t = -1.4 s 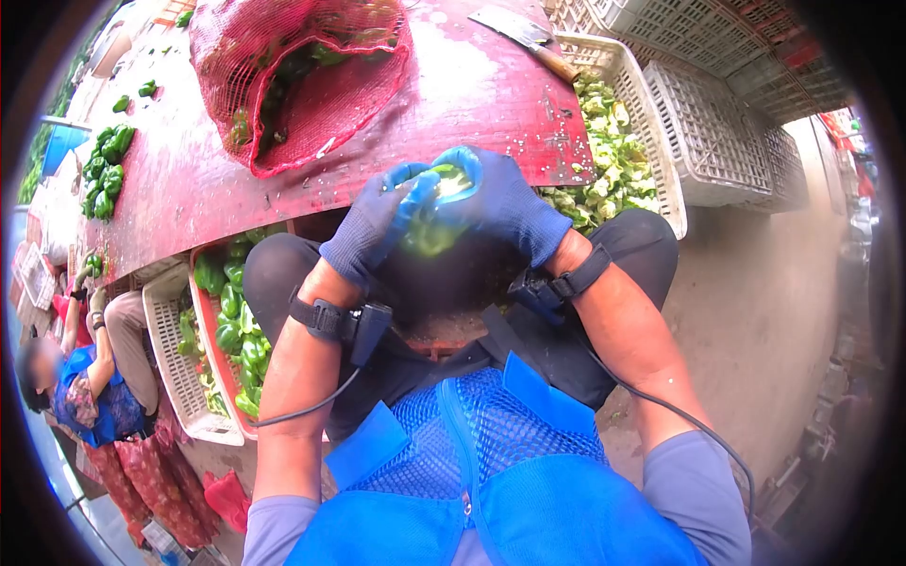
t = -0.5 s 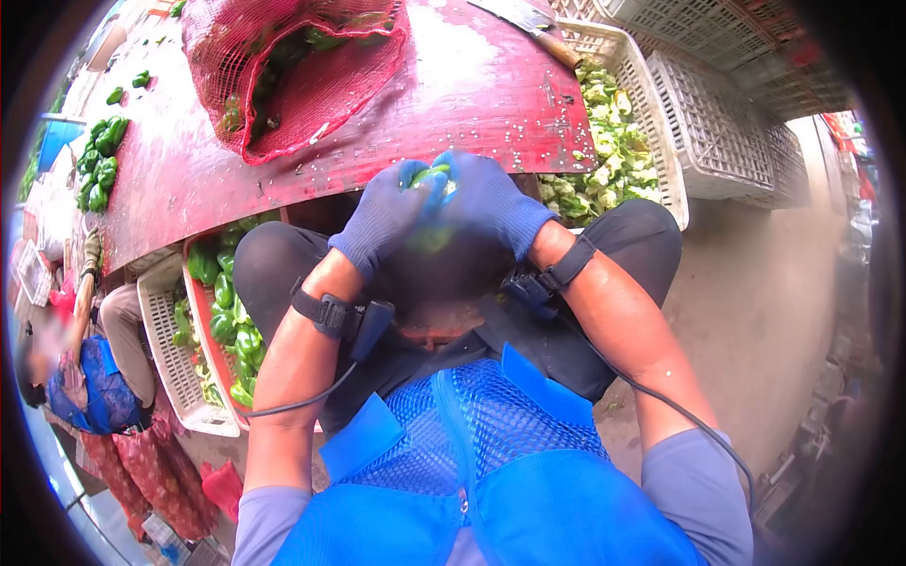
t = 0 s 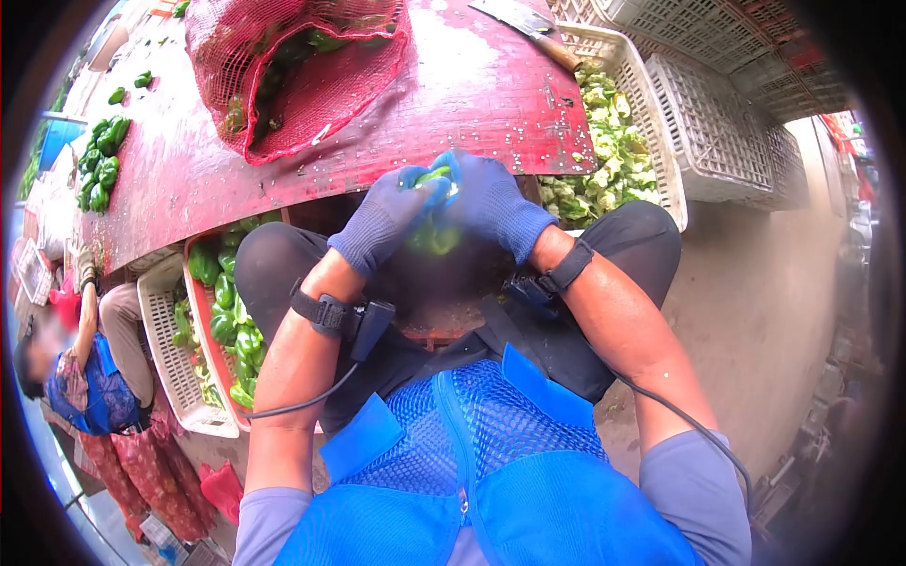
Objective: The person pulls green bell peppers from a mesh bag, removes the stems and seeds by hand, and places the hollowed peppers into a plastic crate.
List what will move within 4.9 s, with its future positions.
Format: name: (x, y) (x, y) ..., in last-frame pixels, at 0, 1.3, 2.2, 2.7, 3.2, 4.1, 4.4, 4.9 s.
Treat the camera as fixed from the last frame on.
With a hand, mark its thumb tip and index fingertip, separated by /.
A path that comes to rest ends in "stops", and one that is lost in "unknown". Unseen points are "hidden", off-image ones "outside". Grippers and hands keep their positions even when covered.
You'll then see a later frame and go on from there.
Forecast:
green bell pepper: (435, 208) (436, 208) (159, 278) (247, 304) hidden hidden hidden hidden
green pepper top with core: hidden hidden (476, 141) (454, 149) (428, 157) (464, 169) (458, 169) (467, 172)
left hand: (441, 184)/(442, 191) (441, 195)/(439, 186) (156, 275)/(143, 260) (294, 304)/(264, 290) (229, 259)/(213, 228) (441, 181)/(440, 165) (437, 176)/(433, 164) (438, 173)/(439, 167)
right hand: (429, 200)/(442, 174) (442, 205)/(460, 165) (492, 130)/(468, 132) (461, 131)/(449, 138) (446, 139)/(423, 150) (468, 189)/(454, 171) (459, 188)/(458, 156) (471, 189)/(471, 153)

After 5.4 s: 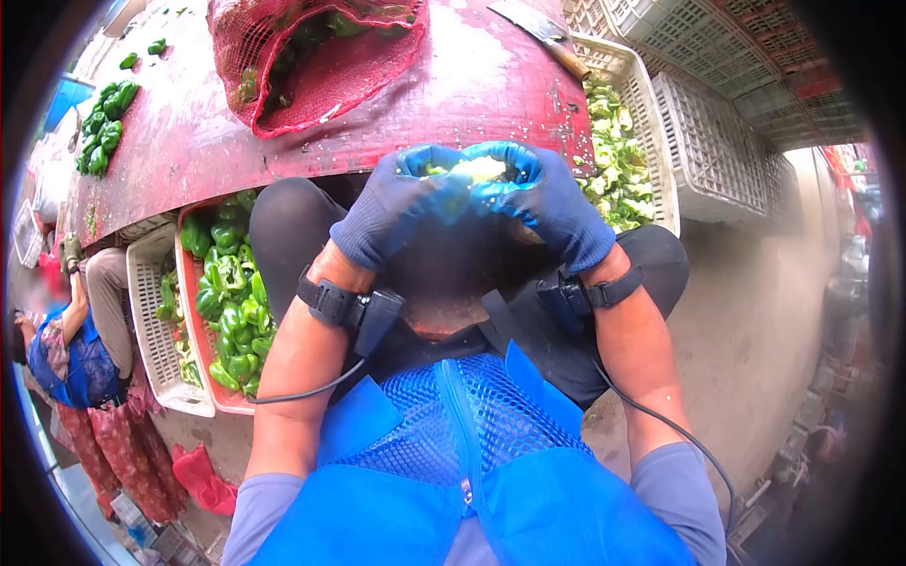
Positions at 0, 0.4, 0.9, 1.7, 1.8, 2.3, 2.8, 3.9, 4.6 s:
green pepper top with core: (474, 173) (487, 153) (603, 124) hidden hidden hidden hidden hidden hidden
large green bell pepper: hidden hidden hidden hidden hidden hidden (257, 76) (391, 144) (383, 143)
left hand: (458, 176)/(465, 170) (461, 163)/(469, 153) (415, 151)/(423, 142) (194, 256)/(195, 244) (187, 209)/(192, 196) (291, 70)/(275, 58) (272, 76)/(239, 83) (389, 143)/(379, 160) (368, 159)/(396, 164)
right hand: (480, 194)/(468, 166) (502, 143)/(485, 146) (587, 133)/(602, 118) (526, 126)/(535, 113) (515, 128)/(524, 116) (472, 133)/(486, 110) (458, 137)/(471, 112) (395, 138)/(410, 116) (357, 146)/(388, 127)

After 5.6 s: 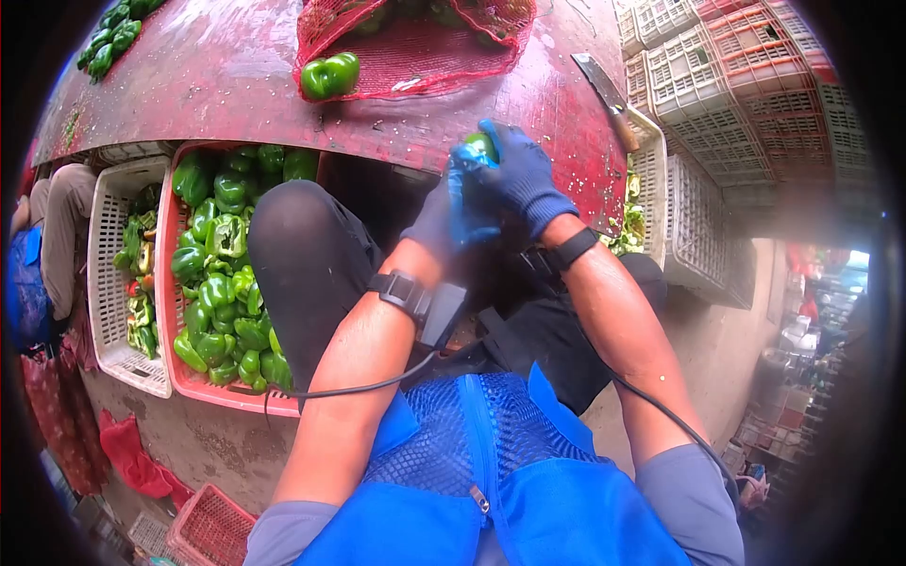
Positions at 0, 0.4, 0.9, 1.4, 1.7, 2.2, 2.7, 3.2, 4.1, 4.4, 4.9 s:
large green bell pepper: (478, 158) (491, 176) (537, 196) (560, 202) (561, 209) (548, 222) (523, 227) (522, 214) (525, 222) (543, 227) (518, 237)
hollow green pepper half: hidden hidden hidden hidden hidden (568, 169) (535, 164) (581, 169) stops
left hand: (478, 163)/(512, 161) (474, 160)/(507, 170) (521, 172)/(547, 183) (557, 210)/(572, 212) (559, 218)/(572, 215) (548, 231)/(550, 196) (521, 232)/(524, 192) (525, 215)/(517, 177) (519, 219)/(526, 190) (527, 213)/(537, 189) (515, 219)/(525, 201)
right hand: (462, 153)/(488, 127) (481, 178)/(486, 139) (536, 183)/(542, 153) (558, 172)/(563, 153) (576, 164)/(571, 151) (594, 157)/(576, 149) (543, 139)/(542, 142) (552, 210)/(566, 167) (536, 234)/(537, 202) (586, 244)/(566, 206) (545, 261)/(546, 225)

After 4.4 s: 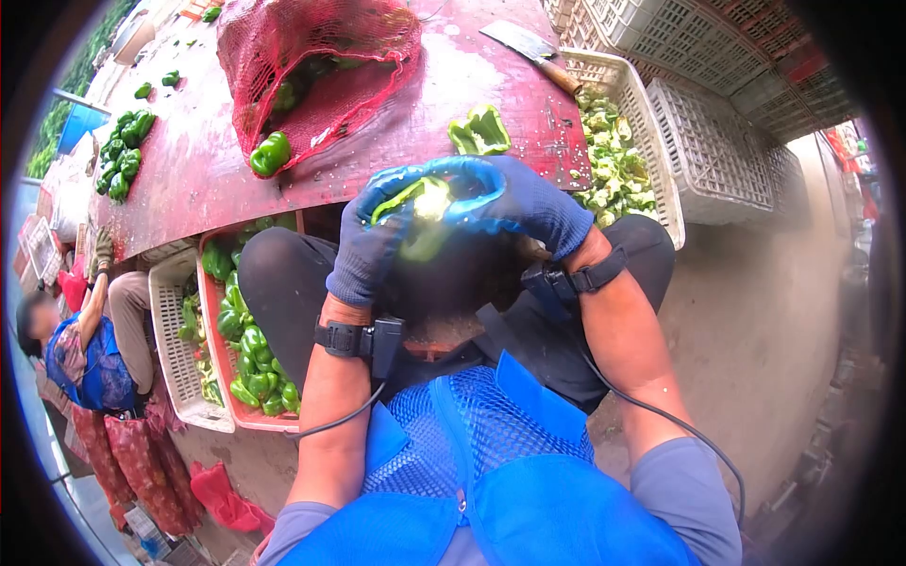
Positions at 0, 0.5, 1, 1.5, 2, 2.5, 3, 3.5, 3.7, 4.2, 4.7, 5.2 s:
large green bell pepper: (419, 212) (421, 229) (428, 224) (433, 224) (438, 221) (438, 230) (423, 215) (443, 225) (452, 232) (166, 343) (230, 355) (246, 333)
hollow green pepper half: (480, 133) (480, 133) (480, 133) (480, 133) (480, 133) (480, 133) (478, 136) (449, 244) (454, 259) (180, 336) (233, 359) hidden
left hand: (413, 205)/(416, 179) (418, 214)/(425, 194) (422, 218)/(429, 192) (429, 218)/(429, 202) (437, 212)/(433, 203) (430, 214)/(432, 204) (405, 203)/(408, 188) (423, 205)/(440, 196) (445, 233)/(444, 212) (180, 350)/(151, 332) (242, 356)/(214, 347) (239, 334)/(214, 323)
right hand: (449, 213)/(426, 184) (448, 243)/(451, 207) (447, 239)/(459, 205) (442, 244)/(458, 205) (457, 232)/(456, 210) (513, 163)/(538, 138) (491, 135)/(514, 130) (450, 203)/(445, 189) (452, 202)/(439, 192) (464, 154)/(454, 149) (433, 168)/(434, 167) (388, 171)/(393, 162)

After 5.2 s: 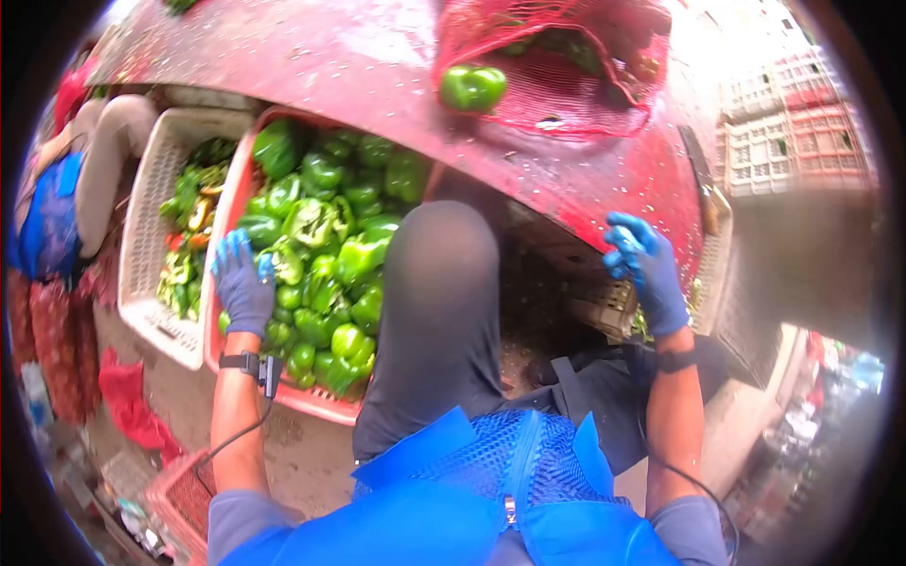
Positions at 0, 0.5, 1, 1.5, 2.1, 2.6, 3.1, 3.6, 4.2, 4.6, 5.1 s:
small green bell pepper: (473, 88) (465, 83) (531, 139) (610, 259) (598, 240) (594, 228) (602, 258) (653, 270) (638, 282) (656, 282) (646, 275)
small green pepper half: hidden hidden hidden hidden hidden hidden hidden (626, 308) (602, 271) (369, 114) (375, 222)
left hand: (265, 258)/(237, 230) (253, 257)/(226, 229) (517, 141)/(496, 101) (606, 243)/(615, 256) (574, 219)/(596, 234) (589, 211)/(623, 224) (605, 255)/(613, 254) (635, 302)/(643, 281) (615, 249)/(616, 241) (419, 105)/(398, 87) (404, 204)/(362, 167)
right hand: (618, 230)/(611, 216) (464, 88)/(497, 78) (537, 157)/(554, 122) (606, 283)/(625, 235) (591, 238)/(600, 211) (588, 218)/(600, 205) (610, 228)/(611, 215) (672, 255)/(656, 248) (660, 255)/(637, 260) (684, 250)/(656, 261) (673, 237)/(643, 252)

